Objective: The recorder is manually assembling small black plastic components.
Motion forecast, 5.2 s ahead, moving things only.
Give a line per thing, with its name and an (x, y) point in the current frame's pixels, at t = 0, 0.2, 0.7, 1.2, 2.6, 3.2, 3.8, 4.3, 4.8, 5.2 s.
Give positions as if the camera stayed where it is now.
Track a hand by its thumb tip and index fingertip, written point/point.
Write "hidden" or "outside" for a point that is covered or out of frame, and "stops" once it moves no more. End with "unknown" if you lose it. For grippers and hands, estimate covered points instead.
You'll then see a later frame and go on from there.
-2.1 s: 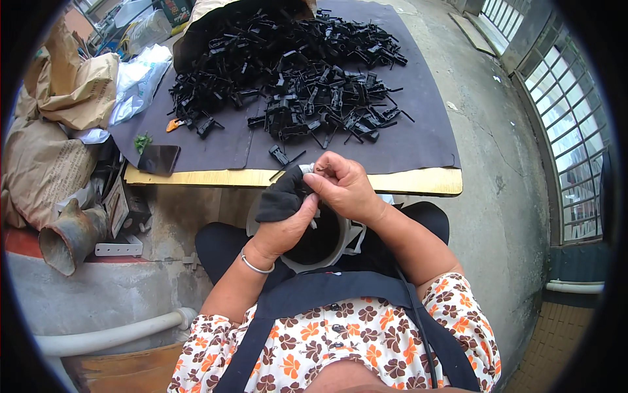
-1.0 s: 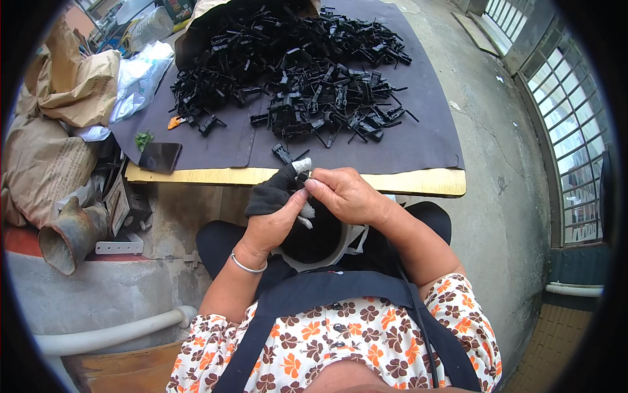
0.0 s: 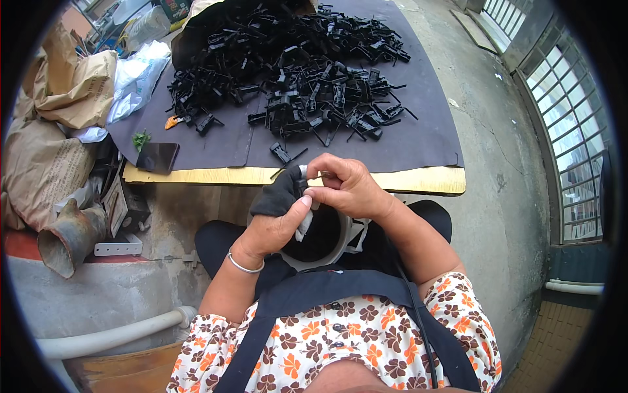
small metal trimming blade: (318, 177) (315, 184) (307, 170) (301, 159) hidden hidden (313, 187) (313, 186) hidden hidden
black plastic component: (302, 186) (296, 186) (293, 192) (273, 197) hidden hidden hidden hidden hidden hidden
black plastic component: (281, 153) (281, 153) (281, 153) (283, 155) (292, 183) (292, 184) (297, 193) (293, 191) stops
left hand: (303, 194)/(308, 171) (302, 195)/(306, 176) (300, 199)/(303, 187) (278, 204)/(284, 184) (297, 192)/(299, 167) (299, 191)/(296, 167) (296, 195)/(306, 176) (297, 200)/(305, 181) (298, 198)/(307, 184) (296, 197)/(304, 187)
right hand: (308, 192)/(312, 180) (308, 190)/(315, 188) (300, 193)/(312, 197) (305, 160)/(311, 153) (299, 186)/(309, 191) (301, 185)/(304, 192) (307, 196)/(312, 185) (301, 196)/(314, 193) (306, 194)/(318, 198) (297, 193)/(308, 198)

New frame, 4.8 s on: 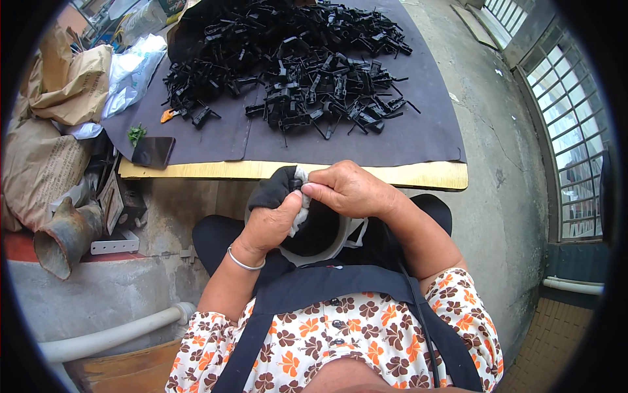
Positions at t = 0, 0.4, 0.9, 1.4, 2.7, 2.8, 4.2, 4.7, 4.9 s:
small metal trimming blade: hidden hidden hidden (318, 180) hidden hidden hidden (350, 141) (340, 147)
black plastic component: (370, 122) (370, 122) (361, 126) (314, 146) hidden hidden (295, 181) hidden hidden
black plastic component: hidden hidden hidden (377, 113) (377, 113) (377, 113) (377, 113) (377, 113) (366, 121)
left hand: (297, 192)/(307, 178) (295, 191)/(304, 181) (291, 192)/(296, 174) (290, 179)/(285, 152) (300, 186)/(302, 163) (300, 186)/(301, 163) (298, 191)/(307, 186) (300, 201)/(305, 185) (297, 200)/(299, 178)
right hand: (305, 188)/(318, 193) (296, 187)/(308, 192) (350, 138)/(355, 136) (328, 173)/(331, 172) (300, 179)/(304, 189) (300, 179)/(304, 189) (303, 183)/(310, 195) (345, 149)/(356, 149) (378, 129)/(383, 122)

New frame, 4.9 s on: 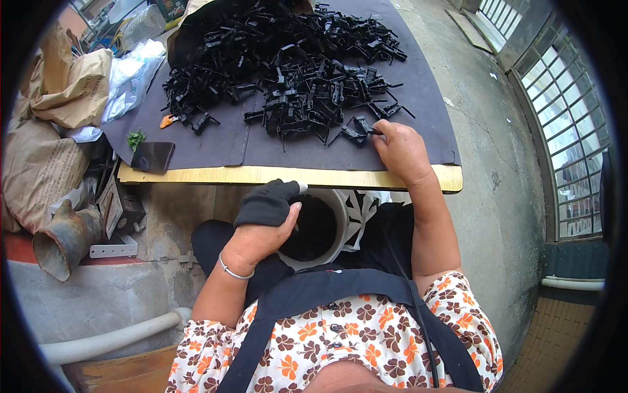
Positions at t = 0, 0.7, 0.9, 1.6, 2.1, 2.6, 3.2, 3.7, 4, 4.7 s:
small metal trimming blade: (337, 151) (300, 171) (293, 221) (311, 179) (308, 186) (305, 192) (327, 174) (345, 159) (355, 151) (308, 198)
black plastic component: (363, 127) (279, 173) (274, 170) hidden hidden (274, 175) (290, 187) hidden hidden hidden
black plastic component: (353, 137) (353, 137) (353, 137) (353, 137) (353, 137) (353, 137) (353, 137) (351, 138) (336, 148) (293, 184)
left hand: (296, 204)/(298, 183) (278, 171)/(282, 156) (277, 169)/(279, 154) (302, 194)/(307, 172) (296, 190)/(298, 167) (277, 181)/(279, 159) (295, 193)/(298, 179) (287, 199)/(290, 190) (277, 188)/(282, 181) (296, 191)/(299, 169)
right hand: (374, 134)/(379, 127) (299, 201)/(300, 185) (290, 229)/(293, 216) (299, 185)/(312, 185) (297, 185)/(304, 192) (304, 195)/(304, 187) (302, 189)/(312, 193) (337, 152)/(349, 148) (344, 159)/(350, 143) (304, 205)/(304, 184)

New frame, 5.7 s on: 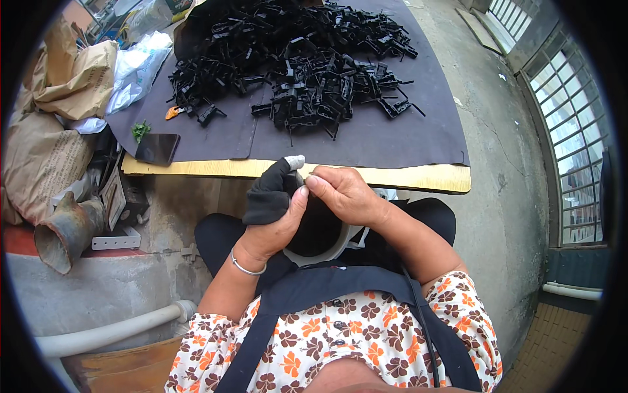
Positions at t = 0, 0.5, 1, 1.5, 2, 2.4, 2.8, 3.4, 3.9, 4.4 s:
small metal trimming blade: (306, 177) (321, 175) (335, 162) (349, 149) (362, 138) (330, 154) (304, 215) (307, 219) (323, 188) (321, 186)
black plastic component: hidden hidden hidden hidden (330, 159) (317, 182) (285, 162) (300, 176) (305, 179) (302, 181)
left hand: (301, 187)/(301, 165) (298, 190)/(304, 168) (301, 192)/(303, 174) (294, 201)/(296, 186) (297, 174)/(298, 148) (314, 192)/(314, 160) (286, 167)/(283, 146) (294, 179)/(297, 160) (301, 189)/(302, 160) (306, 187)/(308, 161)
right hand: (307, 183)/(309, 189) (313, 187)/(319, 179) (302, 186)/(311, 194) (332, 143)/(344, 136) (355, 140)/(358, 148) (318, 160)/(317, 171) (305, 219)/(298, 199) (301, 213)/(297, 196) (306, 194)/(315, 190) (308, 180)/(317, 187)

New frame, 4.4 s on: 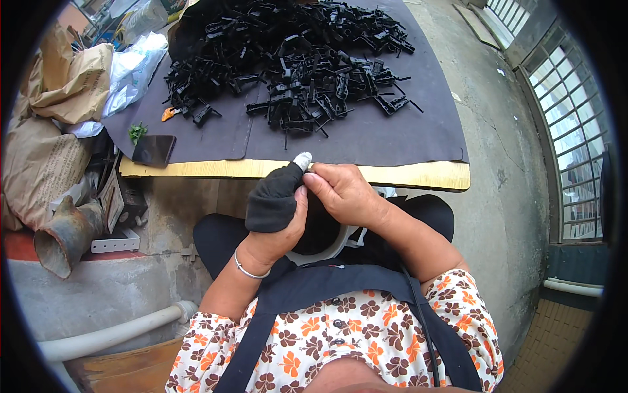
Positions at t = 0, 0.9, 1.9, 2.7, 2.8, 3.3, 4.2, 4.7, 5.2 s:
small metal trimming blade: (318, 185) (315, 180) (320, 169) (323, 161) (312, 174) (317, 177) (324, 182) (315, 178) (313, 181)
black plastic component: hidden hidden (308, 143) (308, 179) (303, 179) (296, 176) (282, 170) (295, 185) (291, 186)
left hand: (303, 186)/(305, 160) (301, 192)/(303, 172) (302, 165)/(294, 139) (315, 190)/(315, 162) (309, 190)/(311, 159) (303, 185)/(304, 155) (289, 179)/(288, 151) (301, 195)/(310, 180) (297, 196)/(300, 187)
right hand: (305, 179)/(315, 185) (307, 185)/(316, 189) (330, 163)/(328, 158) (314, 167)/(329, 166) (315, 176)/(327, 178) (304, 179)/(312, 185) (317, 187)/(313, 180) (309, 183)/(322, 184) (299, 186)/(309, 188)

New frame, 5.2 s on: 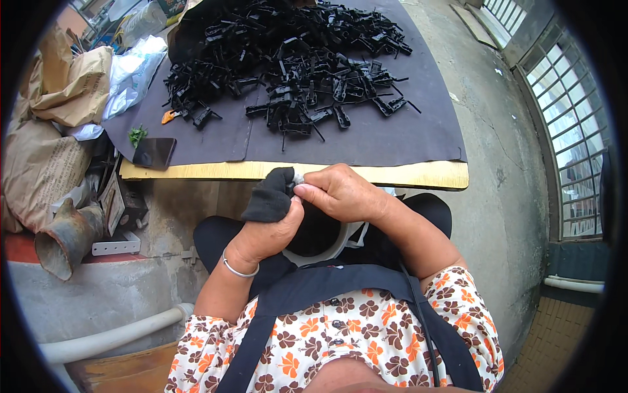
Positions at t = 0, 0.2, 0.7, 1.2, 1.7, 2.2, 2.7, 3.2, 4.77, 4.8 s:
small metal trimming blade: (314, 182) (313, 183) (311, 186) (316, 172) (314, 180) (312, 187) (313, 183) hidden (303, 171) (303, 171)
black plastic component: hidden hidden (286, 165) (300, 180) (290, 176) (279, 172) (294, 183) (277, 183) hidden hidden
black plastic component: hidden hidden (305, 127) (305, 127) (305, 127) (305, 127) (305, 127) (305, 127) (293, 179) (295, 176)
left hand: (297, 198)/(300, 189) (296, 196)/(298, 183) (278, 165)/(292, 149) (308, 191)/(308, 162) (302, 188)/(305, 163) (288, 183)/(290, 158) (299, 189)/(302, 172) (286, 190)/(288, 172) (296, 186)/(296, 162) (297, 186)/(297, 161)
right hand: (299, 188)/(309, 189) (318, 143)/(331, 136) (307, 188)/(310, 180) (306, 180)/(319, 183) (300, 182)/(307, 191) (312, 191)/(313, 184) (305, 185)/(315, 189) (285, 179)/(296, 184) (300, 182)/(309, 184) (300, 181)/(309, 183)

